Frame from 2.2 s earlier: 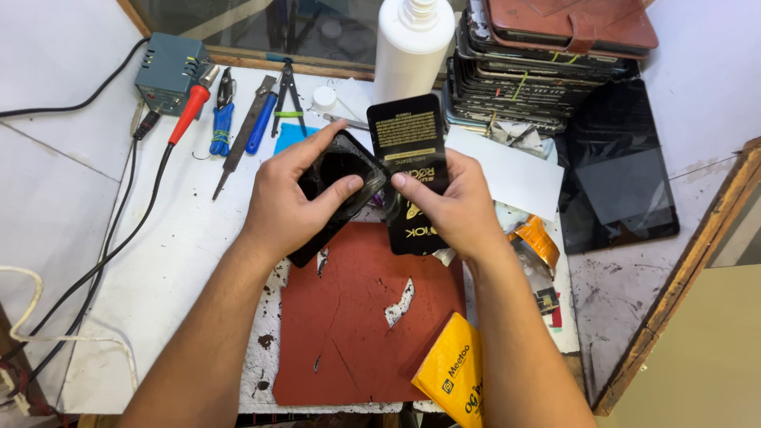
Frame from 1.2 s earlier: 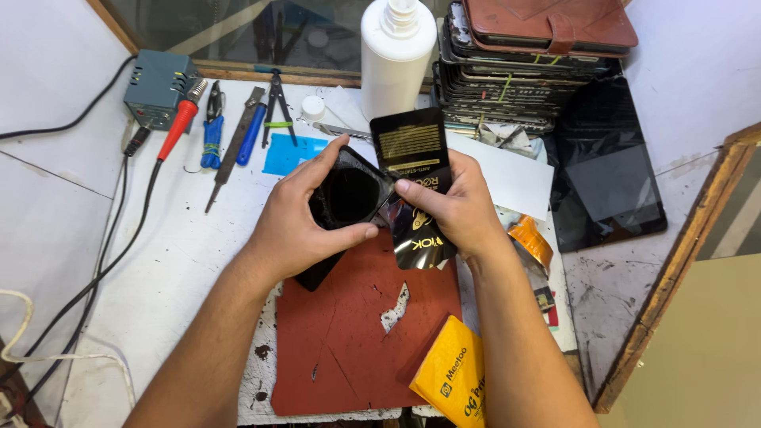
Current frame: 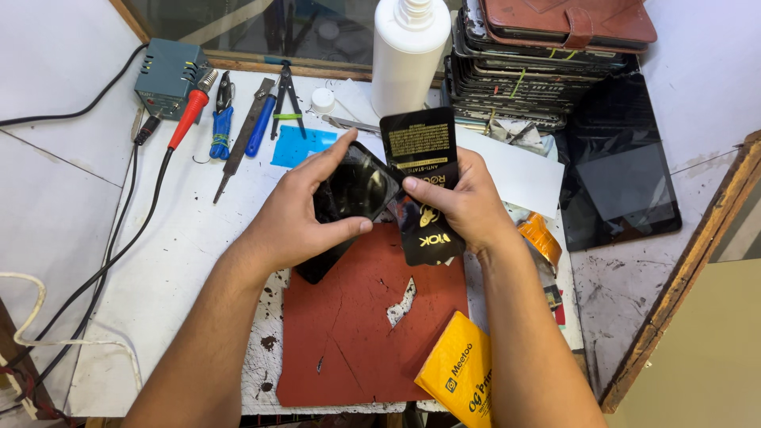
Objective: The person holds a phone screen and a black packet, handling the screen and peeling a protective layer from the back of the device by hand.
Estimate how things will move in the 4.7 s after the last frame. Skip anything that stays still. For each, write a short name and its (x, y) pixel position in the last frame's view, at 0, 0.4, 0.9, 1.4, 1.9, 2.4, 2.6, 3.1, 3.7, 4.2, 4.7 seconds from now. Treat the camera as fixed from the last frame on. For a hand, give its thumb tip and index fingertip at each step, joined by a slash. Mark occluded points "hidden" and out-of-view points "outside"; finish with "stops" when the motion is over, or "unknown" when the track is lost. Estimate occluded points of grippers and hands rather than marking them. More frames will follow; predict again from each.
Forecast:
cracked black phone screen: (342, 206) (345, 205) (341, 198) (344, 192) (343, 197) (344, 197) (342, 196) (340, 193) (336, 201) (333, 185) (341, 181)
black packet with gold lettering: (423, 185) (421, 190) (415, 187) (414, 184) (415, 188) (415, 188) (414, 185) (412, 182) (417, 177) (458, 160) (409, 181)
left hand: (368, 226)/(350, 125) (368, 238)/(362, 135) (372, 223)/(346, 131) (371, 216)/(348, 131) (372, 223)/(351, 135) (370, 222)/(350, 134) (371, 209)/(337, 124) (373, 207)/(337, 121) (354, 189)/(345, 130) (328, 155)/(325, 126) (325, 154)/(314, 121)
right hand: (405, 183)/(405, 166) (404, 190)/(404, 169) (401, 173)/(396, 169) (401, 165)/(396, 162) (400, 170)/(396, 167) (401, 168)/(399, 166) (400, 166)/(396, 162) (399, 161)/(396, 156) (410, 157)/(405, 150) (459, 137)/(455, 129) (398, 162)/(399, 153)

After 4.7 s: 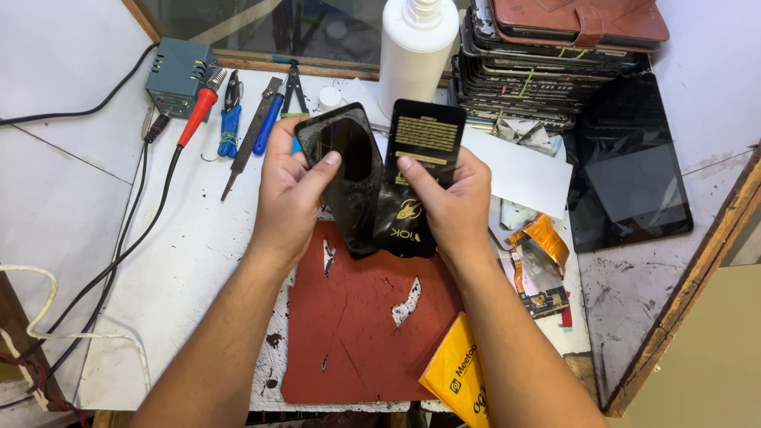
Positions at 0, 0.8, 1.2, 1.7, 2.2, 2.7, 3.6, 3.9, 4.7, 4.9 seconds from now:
cracked black phone screen: (348, 178) (352, 192) (355, 191) (337, 199) (349, 206) (350, 215) (359, 196) (356, 194) (316, 181) (319, 178)
black packet with gold lettering: (416, 178) (416, 186) (420, 181) (402, 195) (411, 204) (416, 213) (419, 199) (416, 198) (390, 217) (395, 211)
left hand: (332, 152)/(322, 119) (343, 165)/(339, 121) (348, 165)/(341, 119) (334, 153)/(310, 104) (369, 172)/(337, 117) (377, 183)/(352, 142) (365, 168)/(344, 126) (361, 165)/(338, 123) (315, 146)/(285, 115) (316, 144)/(283, 109)
right hand: (405, 160)/(406, 151) (406, 162)/(406, 153) (412, 157)/(408, 152) (423, 150)/(406, 145) (406, 159)/(400, 160) (400, 168)/(398, 167) (421, 151)/(417, 151) (415, 153)/(413, 156) (376, 180)/(376, 179) (398, 163)/(397, 149)

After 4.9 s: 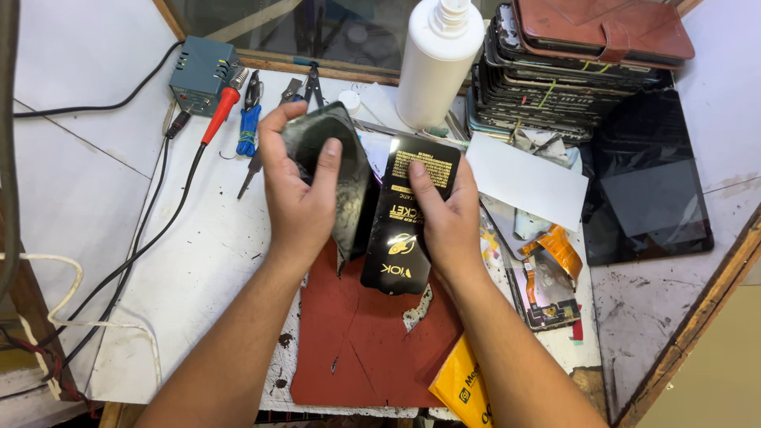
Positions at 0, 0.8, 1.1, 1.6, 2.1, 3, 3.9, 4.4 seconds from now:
cracked black phone screen: (335, 178) (337, 179) (336, 185) (336, 179) (346, 191) (358, 206) (354, 185) (369, 167)
black packet with gold lettering: (410, 214) (407, 236) (409, 244) (400, 255) (416, 225) (419, 220) (417, 197) (428, 188)
left hand: (334, 144)/(303, 108) (335, 142)/(308, 104) (341, 144)/(314, 110) (340, 142)/(313, 109) (348, 145)/(325, 112) (372, 163)/(354, 129) (343, 146)/(332, 110) (360, 161)/(338, 111)
right hand: (416, 166)/(415, 152) (394, 180)/(393, 176) (391, 187)/(391, 188) (376, 206)/(387, 210) (415, 165)/(409, 161) (426, 160)/(423, 154) (420, 164)/(417, 152) (416, 166)/(425, 150)

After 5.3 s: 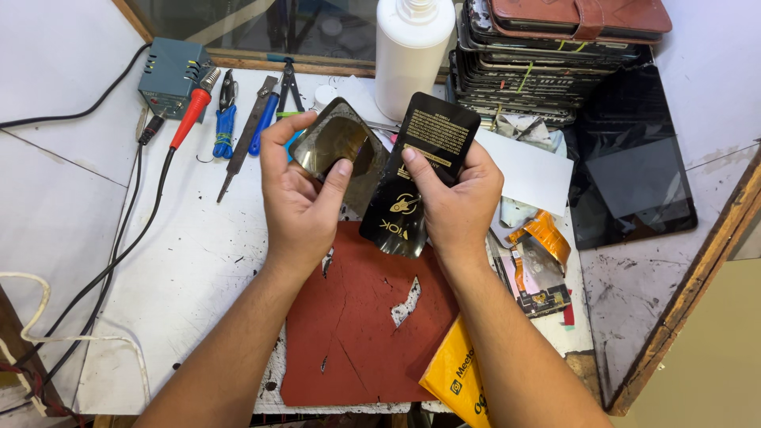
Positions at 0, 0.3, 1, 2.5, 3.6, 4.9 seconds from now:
cracked black phone screen: (348, 163) (350, 165) (354, 164) (358, 171) (367, 178) (369, 185)
black packet with gold lettering: (417, 175) (418, 177) (423, 175) (418, 181) (425, 177) (440, 169)
left hand: (346, 162)/(310, 114) (347, 165)/(311, 128) (346, 163)/(314, 129) (328, 159)/(320, 121) (347, 169)/(352, 139) (359, 178)/(369, 148)
right hand: (408, 151)/(416, 138) (408, 152)/(414, 139) (414, 147)/(423, 134) (398, 159)/(407, 139) (406, 155)/(420, 138) (428, 142)/(441, 128)

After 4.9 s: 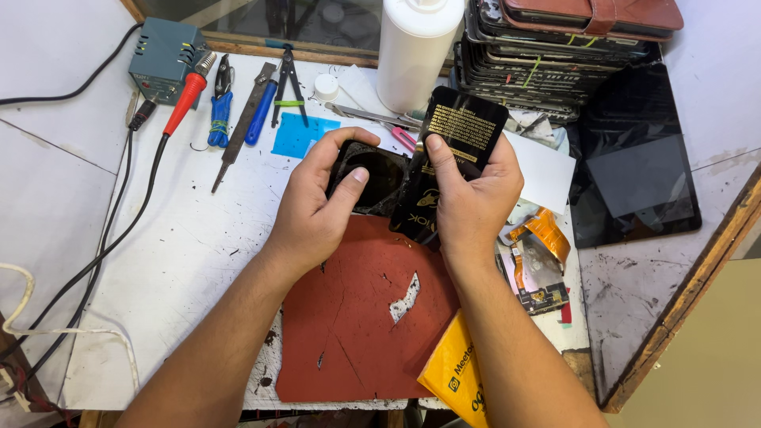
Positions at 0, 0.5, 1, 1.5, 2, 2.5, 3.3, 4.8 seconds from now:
cracked black phone screen: (373, 181) (369, 176) (358, 194) (361, 214) (358, 221) (359, 236) (362, 242) (362, 163)
black packet with gold lettering: (446, 166) (436, 159) (419, 172) (423, 196) (414, 195) (408, 202) (409, 205) (428, 171)
left hand: (363, 173)/(374, 142) (355, 165)/(363, 134) (357, 159)/(352, 140) (371, 180)/(367, 166) (364, 182)/(360, 175) (368, 200)/(365, 191) (370, 205)/(366, 197) (332, 140)/(344, 128)
right hand: (435, 137)/(448, 124) (437, 133)/(439, 123) (409, 156)/(409, 145) (402, 179)/(398, 170) (395, 176)/(391, 168) (390, 183)/(384, 176) (390, 184)/(386, 179) (407, 158)/(418, 145)

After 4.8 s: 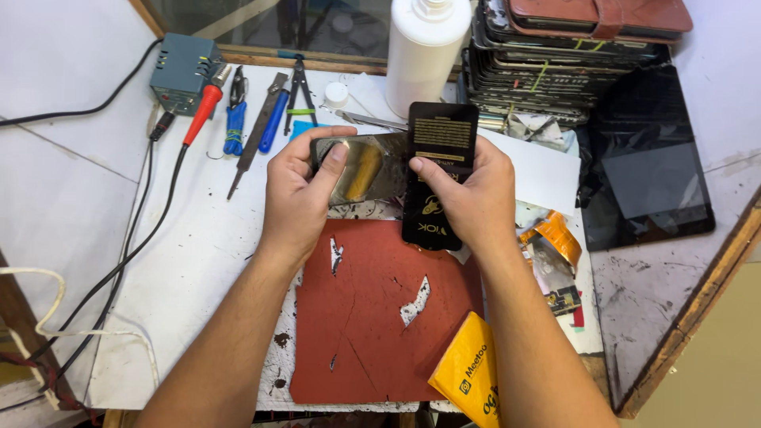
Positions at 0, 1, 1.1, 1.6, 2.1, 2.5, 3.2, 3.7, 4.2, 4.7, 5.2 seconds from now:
cracked black phone screen: (373, 168) (385, 187) (385, 188) (399, 199) (384, 194) (374, 187) (367, 165) (374, 182) (380, 186) (379, 181) (343, 149)
black packet with gold lettering: (438, 175) (440, 174) (440, 175) (471, 162) (452, 167) (434, 171) (429, 178) (432, 185) (435, 183) (435, 189) (401, 179)
left hand: (344, 146)/(356, 134) (371, 168)/(383, 153) (372, 169)/(384, 156) (390, 185)/(404, 169) (373, 170)/(381, 157) (362, 163)/(370, 150) (340, 140)/(344, 125) (364, 162)/(369, 147) (371, 168)/(379, 156) (372, 164)/(374, 151) (316, 132)/(313, 121)
right hand: (416, 163)/(427, 149) (419, 155)/(430, 142) (420, 155)/(432, 141) (452, 137)/(466, 129) (432, 146)/(443, 137) (415, 155)/(423, 145) (413, 153)/(437, 137) (415, 157)/(437, 135) (436, 143)/(445, 137) (442, 144)/(443, 139) (457, 138)/(451, 156)

